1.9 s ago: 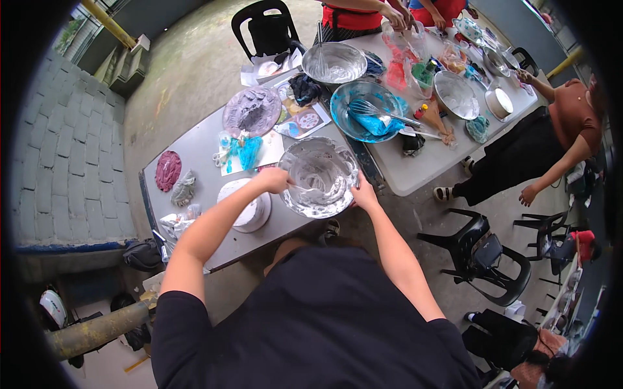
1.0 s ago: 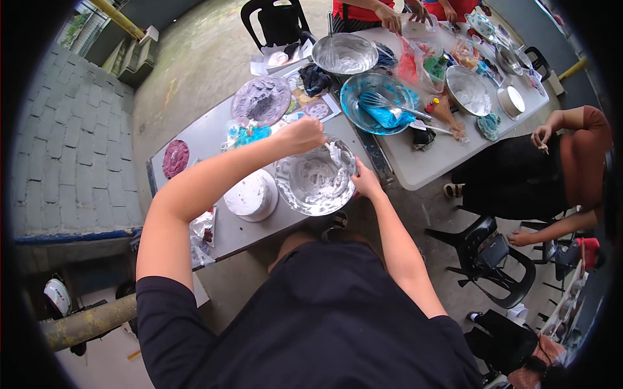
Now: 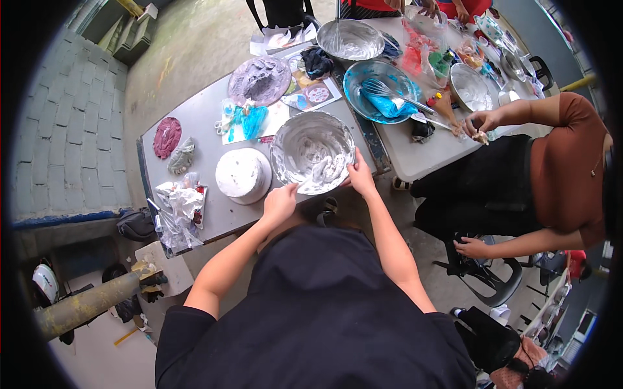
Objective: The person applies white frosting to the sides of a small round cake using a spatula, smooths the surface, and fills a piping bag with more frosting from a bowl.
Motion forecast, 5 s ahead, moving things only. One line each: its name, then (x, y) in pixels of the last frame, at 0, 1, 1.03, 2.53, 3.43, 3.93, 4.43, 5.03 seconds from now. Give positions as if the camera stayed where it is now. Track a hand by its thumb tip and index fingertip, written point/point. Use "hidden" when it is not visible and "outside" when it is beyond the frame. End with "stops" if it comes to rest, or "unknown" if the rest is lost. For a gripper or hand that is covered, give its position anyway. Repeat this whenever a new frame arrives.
steel mixing bowl of pale frosting: (312, 153) (309, 151) (308, 153) (314, 167) (309, 167) (321, 170) (321, 173) (320, 178)
frosting-covered spatula: (310, 181) (312, 178) (313, 179) (304, 166) (307, 190) (296, 166) (301, 166) (313, 178)
left hand: (295, 190)/(295, 186) (297, 195)/(299, 190) (297, 195)/(299, 190) (288, 183)/(294, 174) (287, 192)/(296, 186) (281, 171)/(285, 168) (284, 173)/(289, 169) (285, 195)/(294, 188)
right hand: (350, 165)/(357, 147) (345, 168)/(352, 156) (345, 168)/(351, 158) (352, 165)/(355, 155) (346, 178)/(351, 167) (356, 185)/(365, 174) (355, 190)/(363, 178) (356, 195)/(363, 183)

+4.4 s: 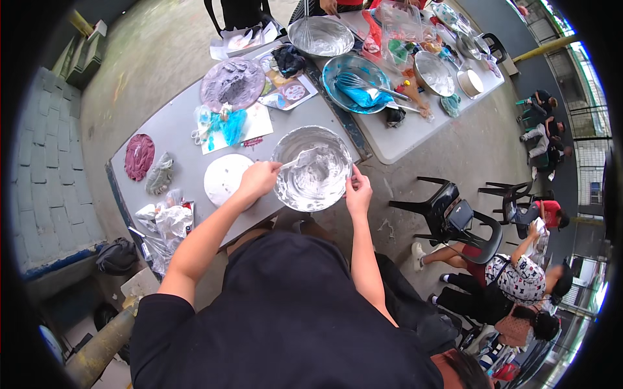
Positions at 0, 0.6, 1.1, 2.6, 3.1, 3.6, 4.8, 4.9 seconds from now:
frosting-covered spatula: (293, 163) (307, 174) (310, 173) (308, 186) (308, 201) (290, 177) (305, 194) (309, 190)
left hand: (279, 173)/(281, 169) (282, 195)/(288, 186) (286, 194)/(296, 182) (282, 206)/(291, 196) (278, 211)/(290, 202) (274, 184)/(281, 179) (292, 202)/(293, 195) (297, 201)/(300, 193)
right hand: (347, 179)/(353, 166) (348, 184)/(353, 171) (347, 187)/(353, 175) (342, 195)/(348, 189) (343, 195)/(349, 187) (343, 188)/(347, 174) stops

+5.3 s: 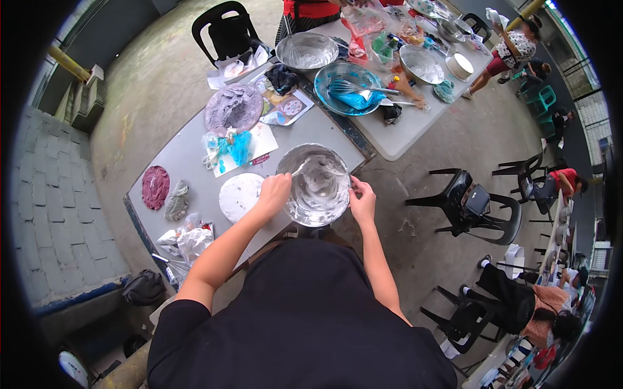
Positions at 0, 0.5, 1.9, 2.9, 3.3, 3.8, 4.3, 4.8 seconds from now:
frosting-covered spatula: (300, 170) (306, 177) (310, 198) (298, 193) (324, 190) (308, 169) (296, 192) (307, 177)
left hand: (286, 186)/(289, 182) (282, 189)/(287, 185) (290, 205)/(298, 199) (280, 203)/(283, 199) (307, 201)/(311, 195) (284, 193)/(289, 181) (272, 205)/(281, 196) (281, 200)/(292, 189)

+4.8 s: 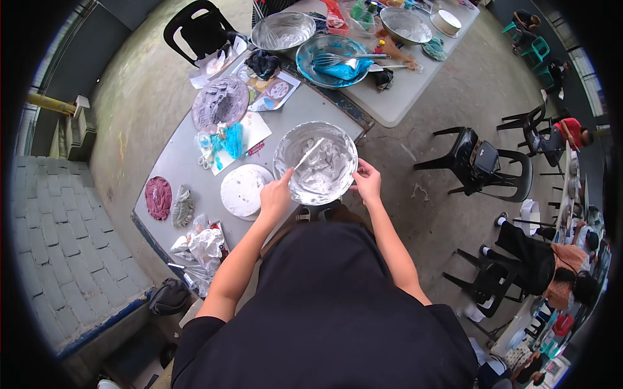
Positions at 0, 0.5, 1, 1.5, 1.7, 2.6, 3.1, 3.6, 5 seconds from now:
frosting-covered spatula: (305, 159) (311, 158) (306, 166) (312, 166) (308, 159) (308, 171) (303, 164) (303, 165) (313, 158)
left hand: (282, 186)/(291, 172) (286, 181)/(295, 167) (286, 187)/(292, 174) (292, 189)/(298, 175) (288, 180)/(296, 165) (287, 193)/(293, 180) (284, 184)/(288, 176) (288, 181)/(292, 173) (294, 180)/(301, 167)

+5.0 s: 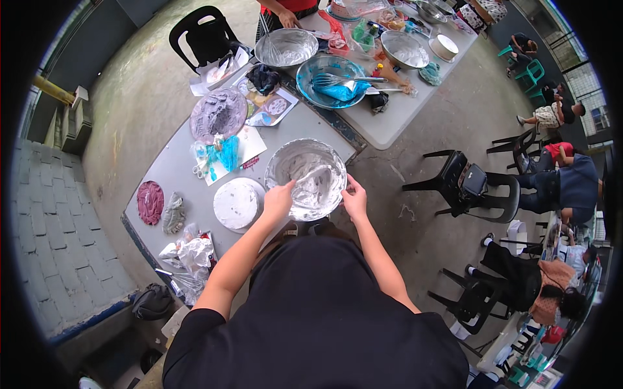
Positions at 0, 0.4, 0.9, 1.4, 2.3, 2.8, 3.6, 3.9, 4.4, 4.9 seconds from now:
steel mixing bowl of pale frosting: (306, 179) (306, 178) (305, 183) (306, 187) (314, 172) (315, 174) (315, 168) (323, 164) stops
frosting-covered spatula: (308, 176) (299, 169) (282, 166) (309, 164) (284, 175) (311, 210) (336, 191) (317, 153) (311, 177) (313, 177)
left hand: (288, 195)/(295, 184) (277, 187)/(283, 178) (265, 184)/(269, 176) (281, 170)/(293, 163) (264, 180)/(264, 180) (301, 217)/(300, 215) (327, 192)/(336, 193) (299, 170)/(304, 160) (288, 191)/(297, 180) (290, 188)/(296, 182)
right hand: (342, 191)/(346, 174) (343, 190)/(346, 174) (343, 189)/(344, 173) (345, 187)/(345, 170) (347, 187)/(353, 168) (350, 189)/(355, 171) (350, 189)/(355, 172) (352, 187)/(361, 172) stops

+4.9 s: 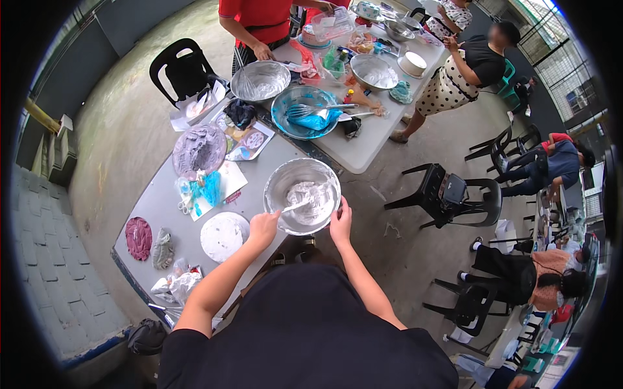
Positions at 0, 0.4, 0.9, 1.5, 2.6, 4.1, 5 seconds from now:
frosting-covered spatula: (293, 207) (299, 208) (282, 196) (292, 202) (296, 214) (273, 226) (273, 226)
left hand: (271, 220)/(277, 213) (291, 221)/(295, 218) (268, 211)/(271, 208) (275, 218)/(279, 213) (288, 230)/(293, 222) (257, 234)/(265, 225) (235, 251)/(242, 245)
right hand: (334, 212)/(340, 197) (334, 211)/(339, 194) (334, 211)/(337, 193) (335, 211)/(338, 195) (306, 216)/(303, 207) (284, 223)/(278, 214) (254, 243)/(247, 238)

